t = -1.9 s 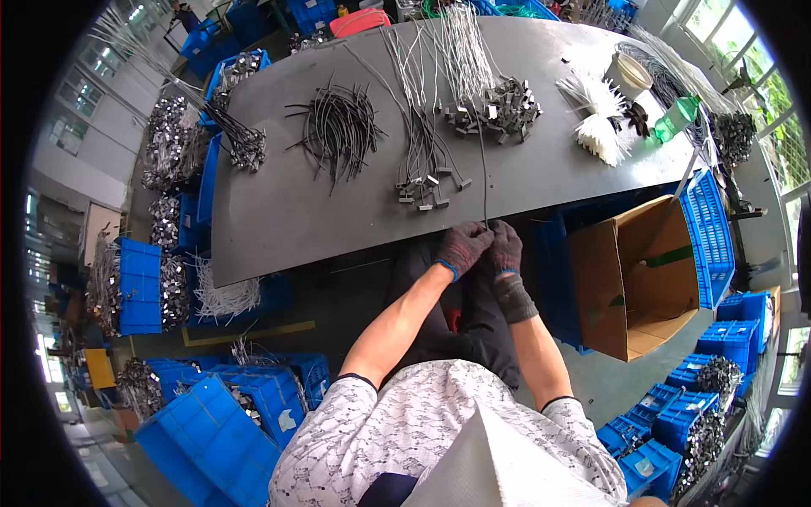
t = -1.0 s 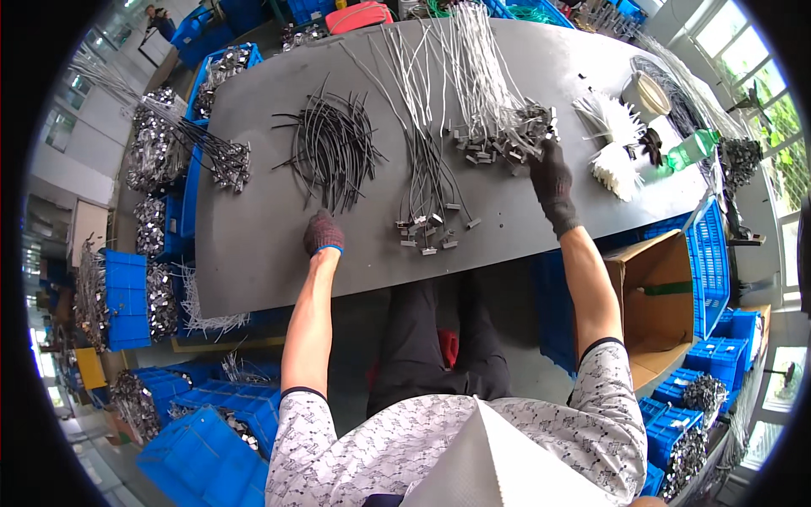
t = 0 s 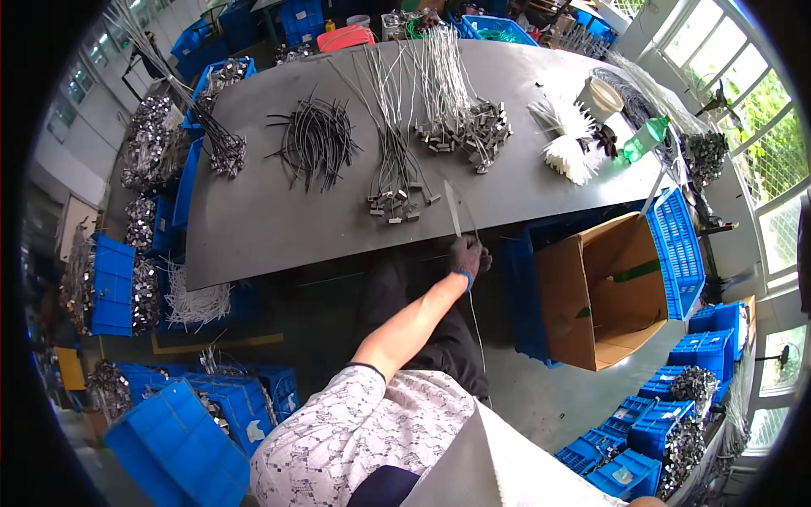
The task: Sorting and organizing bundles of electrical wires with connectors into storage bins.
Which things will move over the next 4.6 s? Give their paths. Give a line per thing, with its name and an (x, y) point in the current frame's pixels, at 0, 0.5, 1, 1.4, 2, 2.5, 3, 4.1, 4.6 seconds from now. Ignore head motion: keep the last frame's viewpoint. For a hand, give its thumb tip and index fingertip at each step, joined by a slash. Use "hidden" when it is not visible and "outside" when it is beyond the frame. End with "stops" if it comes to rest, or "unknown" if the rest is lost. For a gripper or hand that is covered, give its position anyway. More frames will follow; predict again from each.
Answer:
white wire with metal connector: (475, 317) (474, 296) (472, 289) (464, 294) (468, 280) (428, 181) hidden hidden hidden
thin black sleeve tube: (468, 213) (441, 226) (392, 111) (369, 146) (426, 174) (431, 193) hidden hidden hidden
white wire with metal connector: hidden hidden hidden hidden hidden hidden hidden (464, 145) (475, 229)
left hand: (480, 241)/(480, 242) (452, 264)/(449, 263) (439, 153)/(442, 158) (407, 168)/(409, 172) (451, 215)/(451, 221) (446, 232)/(443, 239) (304, 195)/(297, 195) (320, 205)/(316, 205) (408, 237)/(408, 239)
right hand: (490, 441)/(493, 436) (504, 425)/(501, 419) (510, 432)/(508, 428) (512, 432)/(510, 428) (502, 402)/(501, 399) (455, 227)/(449, 226) (477, 167)/(486, 163) (495, 180)/(499, 177) (506, 338)/(504, 332)

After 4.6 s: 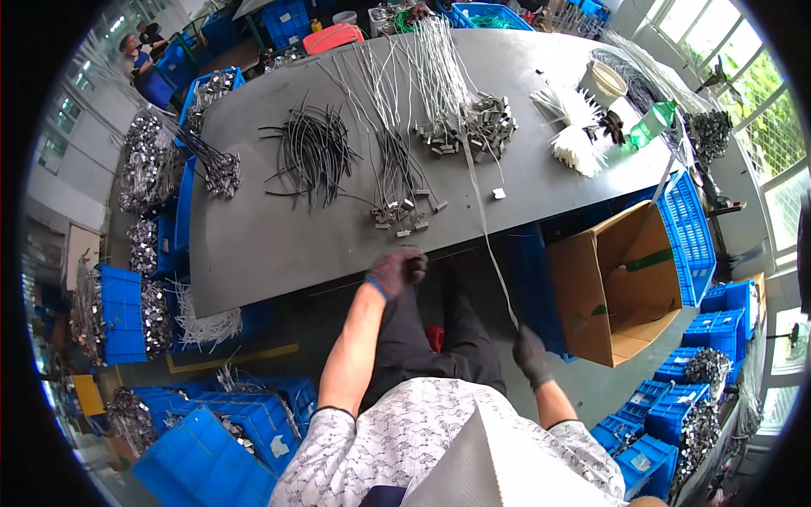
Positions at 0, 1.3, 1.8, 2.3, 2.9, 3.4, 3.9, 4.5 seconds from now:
white wire with metal connector: (484, 228) (482, 303) (442, 184) hidden hidden hidden hidden hidden
thin black sleeve tube: (374, 207) (447, 202) (450, 206) hidden hidden hidden hidden hidden
white wire with metal connector: (490, 150) (490, 150) (490, 150) (490, 150) (481, 154) (490, 204) (500, 296) (486, 290)
thin black sleeve tube: hidden hidden hidden hidden hidden hidden (462, 214) (455, 182)
left hand: (417, 249)/(417, 251) (470, 253)/(469, 257) (470, 254)/(463, 256) (392, 203)/(392, 209) (330, 208)/(321, 209) (403, 249)/(405, 246) (499, 243)/(498, 242) (471, 218)/(469, 221)
right hand: (522, 339)/(519, 333) (532, 420)/(530, 415) (481, 258)/(468, 261) (464, 206)/(472, 198) (496, 201)/(502, 199) (524, 312)/(527, 308) (523, 424)/(523, 423) (530, 398)/(529, 395)

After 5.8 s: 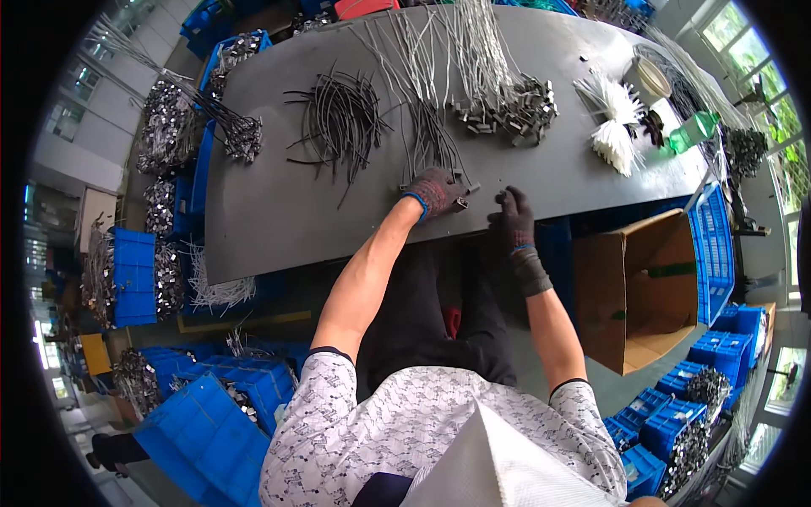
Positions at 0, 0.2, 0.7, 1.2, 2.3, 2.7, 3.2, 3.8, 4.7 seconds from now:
white wire with metal connector: hidden hidden hidden hidden (525, 273) (516, 278) (510, 275) (451, 153) hidden
thin black sleeve tube: hidden hidden (346, 173) (365, 187) (503, 203) (429, 71) (480, 155) (454, 159) hidden
left hand: (463, 190)/(448, 192) (437, 180)/(428, 181) (342, 197)/(336, 196) (365, 216)/(364, 220) (517, 245)/(517, 249) (499, 145)/(501, 149) (503, 203)/(500, 209) (465, 195)/(457, 198) (360, 203)/(357, 206)
right hand: (506, 194)/(506, 187) (522, 165)/(540, 148) (516, 153)/(519, 141) (519, 143)/(525, 142) (525, 420)/(525, 414) (531, 419)/(530, 413) (529, 389)/(528, 389) (487, 188)/(479, 188) (528, 143)/(539, 123)

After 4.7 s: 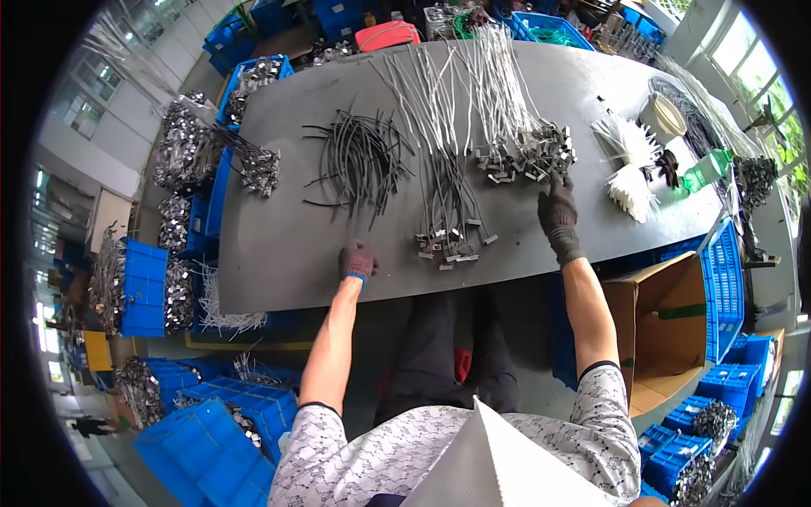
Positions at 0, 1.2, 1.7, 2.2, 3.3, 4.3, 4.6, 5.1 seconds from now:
white wire with metal connector: hidden (546, 267) (526, 322) (513, 315) hidden hidden hidden hidden
thin black sleeve tube: (354, 213) (474, 248) (488, 203) (489, 210) hidden hidden hidden hidden
white wire with metal connector: hidden hidden hidden hidden hidden hidden (541, 183) (556, 266)
thin black sleeve tube: hidden hidden hidden hidden hidden (375, 217) (368, 224) (439, 245)
left hand: (374, 247)/(370, 251) (496, 275)/(498, 279) (519, 250)/(522, 254) (505, 251)/(500, 250) (460, 243)/(457, 243) (378, 242)/(376, 245) (374, 255)/(373, 259) (445, 265)/(447, 261)
right hand: (544, 192)/(556, 171) (541, 438)/(541, 440) (525, 467)/(527, 466) (530, 456)/(531, 455) (514, 231)/(516, 225) (552, 194)/(560, 184) (537, 267)/(539, 253) (544, 436)/(545, 436)

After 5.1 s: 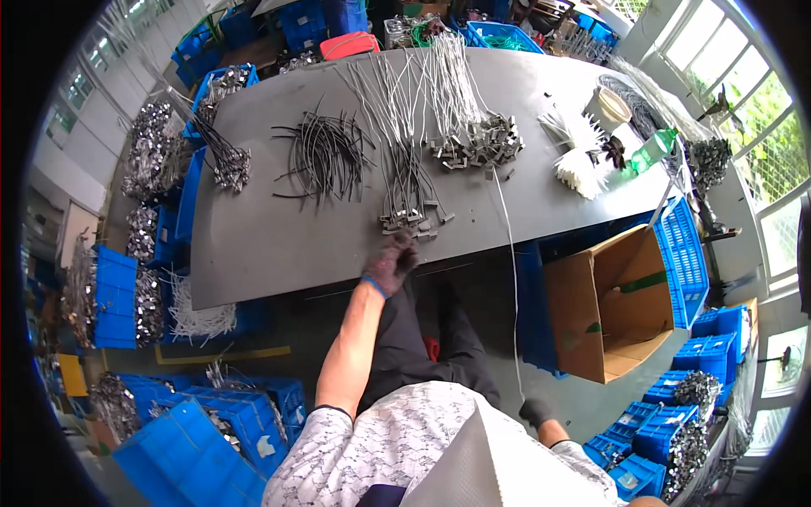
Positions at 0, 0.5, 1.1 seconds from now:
white wire with metal connector: (512, 247) (498, 301) (482, 307)
thin black sleeve tube: (400, 227) (469, 244) (448, 178)
left hand: (407, 238)/(408, 236) (500, 271)/(500, 277) (461, 204)/(459, 205)
right hand: (523, 411)/(525, 412) (498, 448)/(499, 446) (513, 436)/(513, 436)

